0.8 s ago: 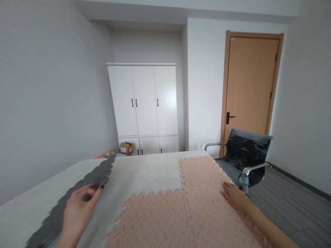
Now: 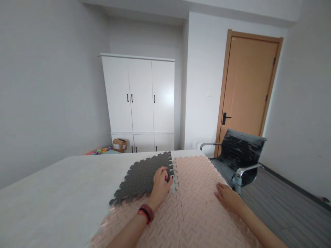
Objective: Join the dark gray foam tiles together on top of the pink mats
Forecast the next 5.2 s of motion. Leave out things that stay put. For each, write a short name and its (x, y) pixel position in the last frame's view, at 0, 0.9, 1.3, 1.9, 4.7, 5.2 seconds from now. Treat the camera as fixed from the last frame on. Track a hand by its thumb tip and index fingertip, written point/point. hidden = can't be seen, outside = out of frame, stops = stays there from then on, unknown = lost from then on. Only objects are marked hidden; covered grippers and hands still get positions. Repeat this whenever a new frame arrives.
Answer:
left hand: (170, 178)/(168, 181) (177, 191)/(177, 185) (178, 190)/(178, 183) (176, 186)/(175, 183) (142, 202)/(146, 194) (156, 201)/(159, 200)

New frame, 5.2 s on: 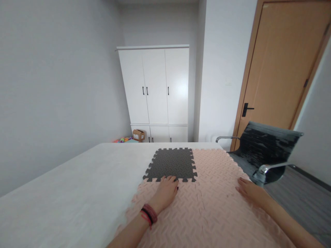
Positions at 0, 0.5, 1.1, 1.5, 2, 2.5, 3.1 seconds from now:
left hand: (177, 186)/(179, 186) (184, 183)/(187, 186) (180, 183)/(185, 183) (179, 181)/(185, 181) (178, 184)/(184, 180) (178, 183)/(184, 178) (177, 186)/(184, 179)

